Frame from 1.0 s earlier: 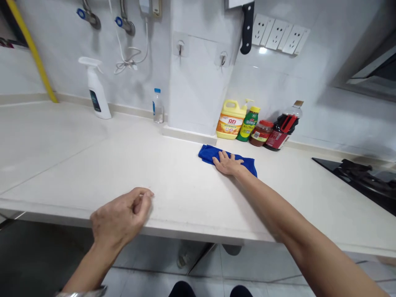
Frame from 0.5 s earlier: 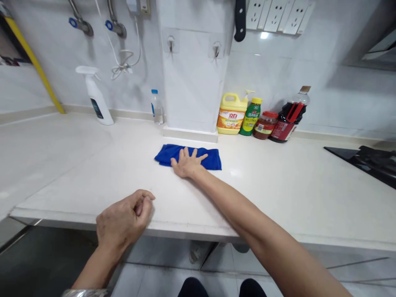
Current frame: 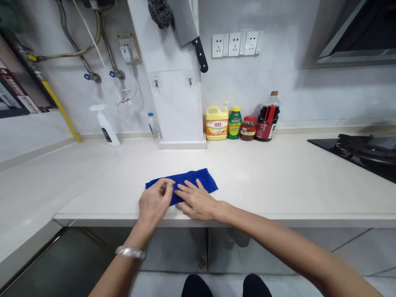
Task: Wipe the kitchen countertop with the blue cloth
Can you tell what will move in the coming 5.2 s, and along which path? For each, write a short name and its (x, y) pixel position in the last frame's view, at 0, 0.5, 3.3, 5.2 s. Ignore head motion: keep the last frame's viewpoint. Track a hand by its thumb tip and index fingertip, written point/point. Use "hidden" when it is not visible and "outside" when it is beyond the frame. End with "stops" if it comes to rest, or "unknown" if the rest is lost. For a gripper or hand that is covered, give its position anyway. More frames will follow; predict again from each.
blue cloth: (183, 185) (184, 196) (145, 204) hidden
left hand: (170, 184)/(172, 184) (198, 197)/(197, 184) (160, 209)/(162, 193) unknown
right hand: (176, 207)/(172, 194) (267, 214)/(252, 201) (268, 210)/(260, 198) (270, 211)/(258, 197)

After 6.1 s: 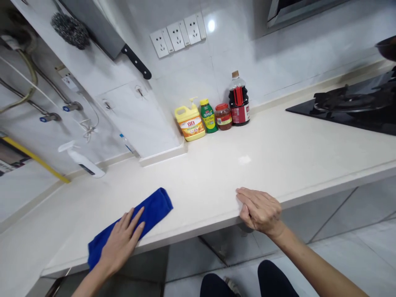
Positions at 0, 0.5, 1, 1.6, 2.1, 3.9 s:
blue cloth: hidden (193, 213) (206, 200) (164, 230) (109, 248) (82, 266)

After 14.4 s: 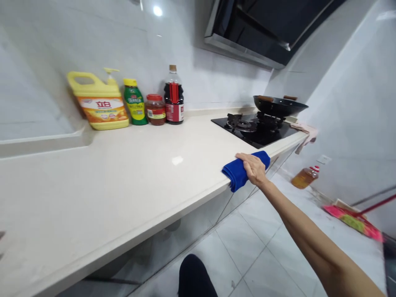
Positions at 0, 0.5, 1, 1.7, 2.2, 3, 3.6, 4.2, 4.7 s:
blue cloth: (246, 169) (178, 211) (74, 276) outside (127, 243) (77, 275) hidden hidden hidden
right hand: (244, 162)/(235, 157) (173, 204)/(164, 189) (47, 273)/(54, 238) (83, 281)/(70, 250) (170, 236)/(152, 220) (136, 258)/(105, 246) outside unknown

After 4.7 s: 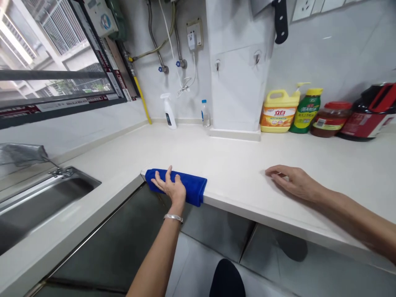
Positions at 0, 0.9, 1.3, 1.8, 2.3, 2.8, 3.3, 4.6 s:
blue cloth: (176, 185) (189, 185) (266, 206) (294, 217) (284, 212) (214, 188) (218, 187) (259, 205)
left hand: (176, 176)/(171, 168) (194, 181)/(187, 172) (270, 203)/(265, 184) (299, 230)/(322, 208) (284, 225)/(317, 216) (217, 200)/(230, 184) (222, 202)/(236, 183) (263, 222)/(271, 193)
right hand: (273, 177)/(265, 175) (267, 170)/(260, 169) (274, 164)/(268, 166) (288, 163)/(280, 165) (288, 161)/(280, 163) (290, 161)/(282, 163) (288, 160)/(281, 162) (305, 165)/(295, 165)

